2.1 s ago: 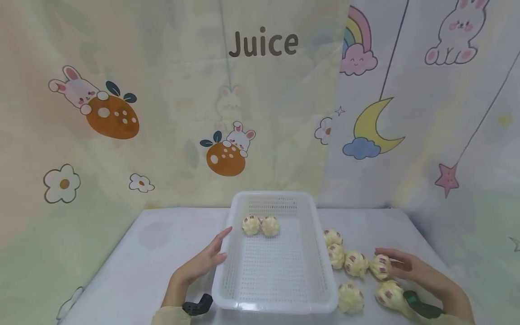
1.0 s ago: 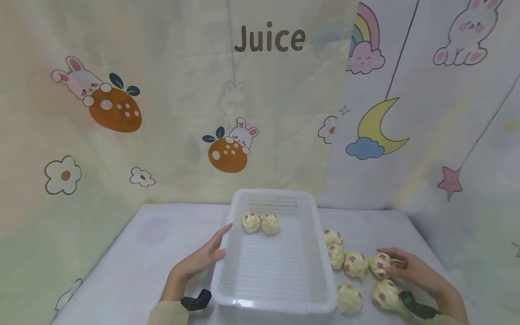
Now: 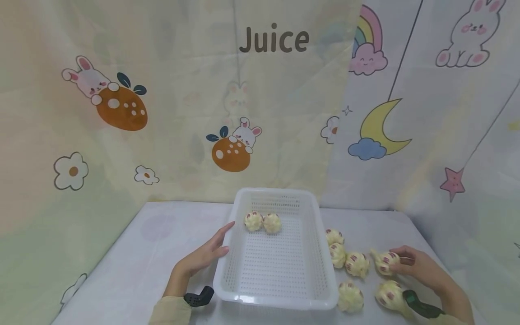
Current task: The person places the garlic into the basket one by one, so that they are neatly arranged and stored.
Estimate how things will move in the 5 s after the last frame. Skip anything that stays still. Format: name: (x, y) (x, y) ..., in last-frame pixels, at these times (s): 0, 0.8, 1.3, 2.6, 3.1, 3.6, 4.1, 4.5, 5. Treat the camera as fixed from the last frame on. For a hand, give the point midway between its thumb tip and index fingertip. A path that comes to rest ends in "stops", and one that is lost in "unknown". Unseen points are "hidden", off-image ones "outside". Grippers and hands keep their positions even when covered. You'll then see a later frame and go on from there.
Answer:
garlic bulb with purple marks: (387, 263) (392, 253) (389, 246) (365, 235) (353, 234) (340, 235) (327, 237) (319, 239) (317, 237)
right hand: (393, 262) (399, 251) (394, 244) (370, 236) (360, 235) (347, 238) (333, 238) (326, 241) (323, 241)

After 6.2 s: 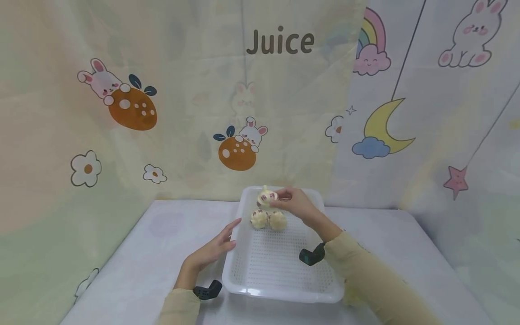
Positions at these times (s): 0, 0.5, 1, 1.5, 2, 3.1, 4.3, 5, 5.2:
garlic bulb with purple marks: (266, 200) (259, 224) (259, 238) (258, 243) (257, 240) (257, 238) (259, 237) stops
right hand: (273, 202) (266, 224) (265, 237) (265, 242) (263, 239) (263, 236) (266, 234) (280, 212) (300, 209)

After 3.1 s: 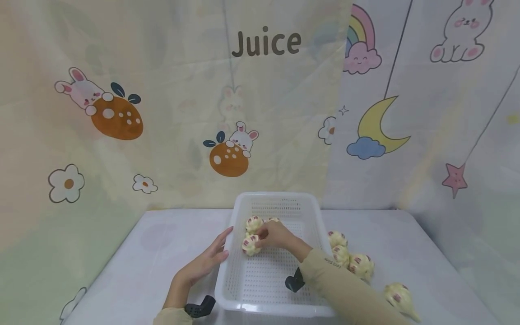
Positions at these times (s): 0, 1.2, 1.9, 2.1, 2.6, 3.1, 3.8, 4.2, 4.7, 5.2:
right hand: (257, 244) (260, 241) (273, 218) (293, 214) (351, 220) (363, 234) (363, 253) (362, 259) stops

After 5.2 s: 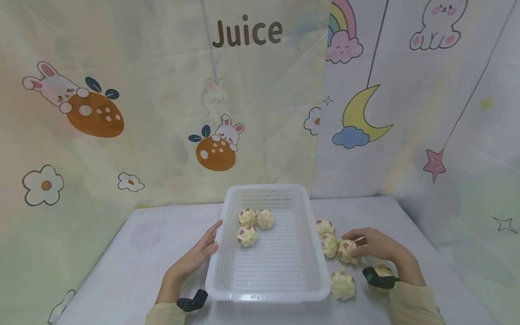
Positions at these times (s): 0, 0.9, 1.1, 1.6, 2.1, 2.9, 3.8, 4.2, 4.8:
garlic bulb with purple marks: (348, 251) (349, 244) (349, 240) (346, 226) (332, 220) (317, 220) (308, 226) stops
right hand: (348, 250) (351, 243) (351, 239) (350, 227) (337, 221) (323, 221) (313, 226) stops

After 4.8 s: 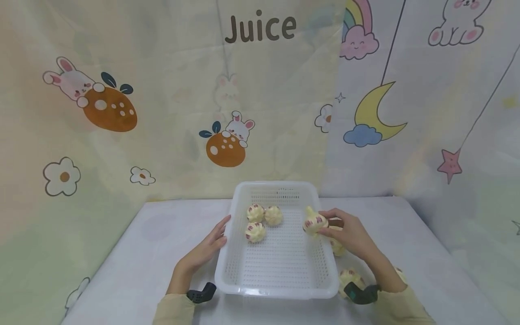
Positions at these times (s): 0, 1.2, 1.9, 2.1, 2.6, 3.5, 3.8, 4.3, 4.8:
garlic bulb with purple marks: (315, 224) (295, 216) (274, 227) (275, 227) (276, 233) (275, 232) (275, 231) stops
right hand: (321, 225) (298, 215) (279, 224) (280, 226) (279, 232) (279, 229) (279, 228) (280, 227) (281, 219)

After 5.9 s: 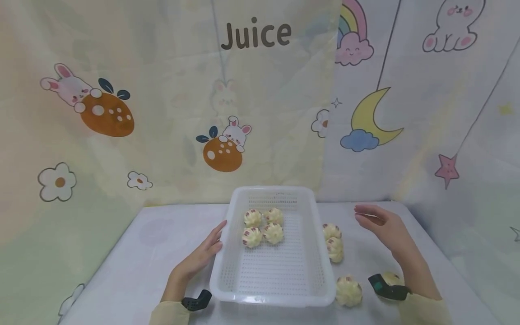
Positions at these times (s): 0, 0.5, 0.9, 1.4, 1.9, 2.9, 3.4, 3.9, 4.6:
garlic bulb with purple marks: (390, 282) (390, 282) (390, 282) (390, 282) (387, 287) (380, 271) (368, 261) (366, 258) (365, 258)
right hand: (359, 213) (372, 227) (384, 241) (387, 267) (384, 274) (374, 264) (364, 256) stops

